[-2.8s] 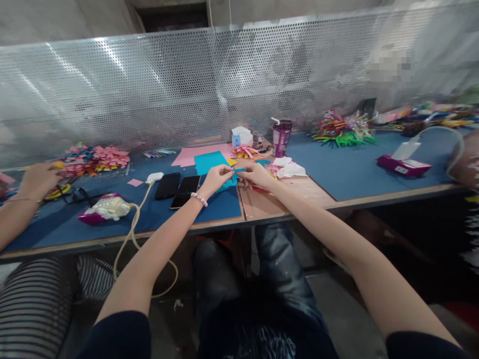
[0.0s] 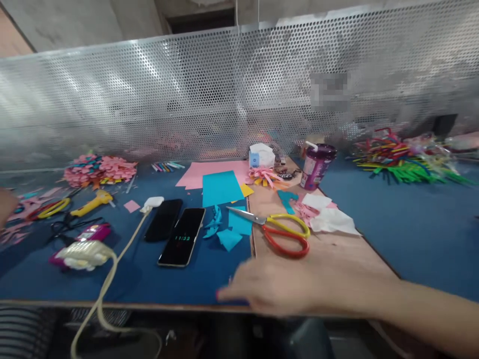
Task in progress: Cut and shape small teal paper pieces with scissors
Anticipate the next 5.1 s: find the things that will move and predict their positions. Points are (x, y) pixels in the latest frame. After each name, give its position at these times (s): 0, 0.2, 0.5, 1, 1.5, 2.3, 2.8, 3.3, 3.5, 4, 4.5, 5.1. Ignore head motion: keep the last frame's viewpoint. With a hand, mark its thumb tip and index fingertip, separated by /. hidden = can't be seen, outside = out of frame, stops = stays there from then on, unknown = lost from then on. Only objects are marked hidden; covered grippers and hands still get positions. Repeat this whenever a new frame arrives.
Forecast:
small folded teal paper piece: (229, 239) (229, 239) (227, 239) (226, 239) (229, 225) (240, 193) (242, 201) (243, 202) stops
right hand: (244, 294)/(221, 285) (231, 248)/(227, 230) (226, 252)/(220, 236) (225, 255)/(220, 227) (229, 231)/(227, 222) (237, 194)/(242, 195) (238, 200)/(241, 201) (241, 204)/(245, 204) (240, 205)/(245, 205) (239, 207)/(241, 204) (237, 209)/(241, 206) (239, 206)/(241, 208)

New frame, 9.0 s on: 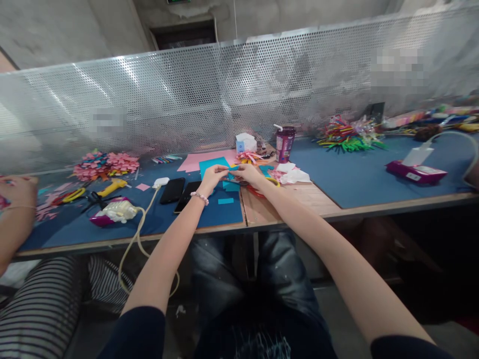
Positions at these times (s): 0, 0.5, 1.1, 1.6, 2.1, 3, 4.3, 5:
small folded teal paper piece: (233, 170) (232, 169) (232, 169) (230, 176) (233, 183) stops
left hand: (229, 171)/(228, 169) (229, 171)/(229, 170) (230, 169)/(229, 169) (227, 178)/(225, 177) (228, 188)/(226, 185) (227, 185)/(224, 182) stops
right hand: (228, 173)/(235, 173) (229, 172)/(235, 173) (231, 169)/(236, 172) (233, 179)/(236, 182) (235, 189)/(240, 192) (236, 183)/(240, 187) (235, 182)/(238, 189) (234, 185)/(236, 190)

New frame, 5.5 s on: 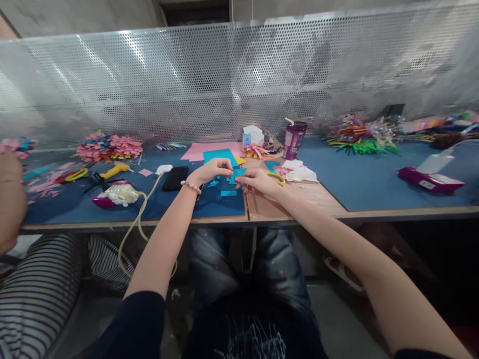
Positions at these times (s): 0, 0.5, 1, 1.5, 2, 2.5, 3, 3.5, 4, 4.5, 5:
right hand: (237, 180)/(238, 185) (236, 179)/(239, 185) (236, 181)/(242, 185) (240, 171)/(247, 178) (241, 171)/(248, 178) (241, 171)/(249, 177) (242, 170)/(249, 178) (243, 169)/(249, 176) (243, 170)/(248, 175) (245, 167)/(252, 176) (240, 171)/(246, 180)

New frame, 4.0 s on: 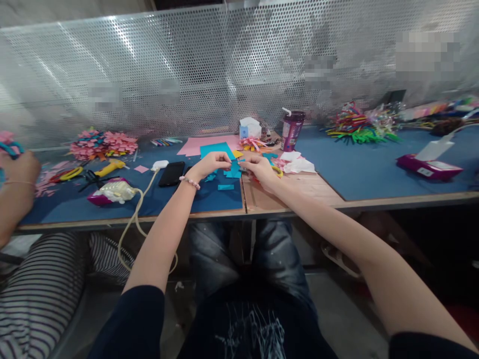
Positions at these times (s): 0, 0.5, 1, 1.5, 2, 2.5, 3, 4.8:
left hand: (232, 166)/(230, 165) (232, 166)/(230, 165) (232, 165)/(230, 163) (233, 165)/(231, 163) (233, 163)/(230, 162) (238, 159)/(235, 160) (235, 158)/(225, 163) (233, 154)/(226, 157)
right hand: (240, 162)/(245, 168) (242, 159)/(248, 168) (236, 164)/(243, 173) (233, 171)/(245, 178) (234, 174)/(241, 177) (235, 171)/(238, 177) (258, 177)/(264, 173) unknown

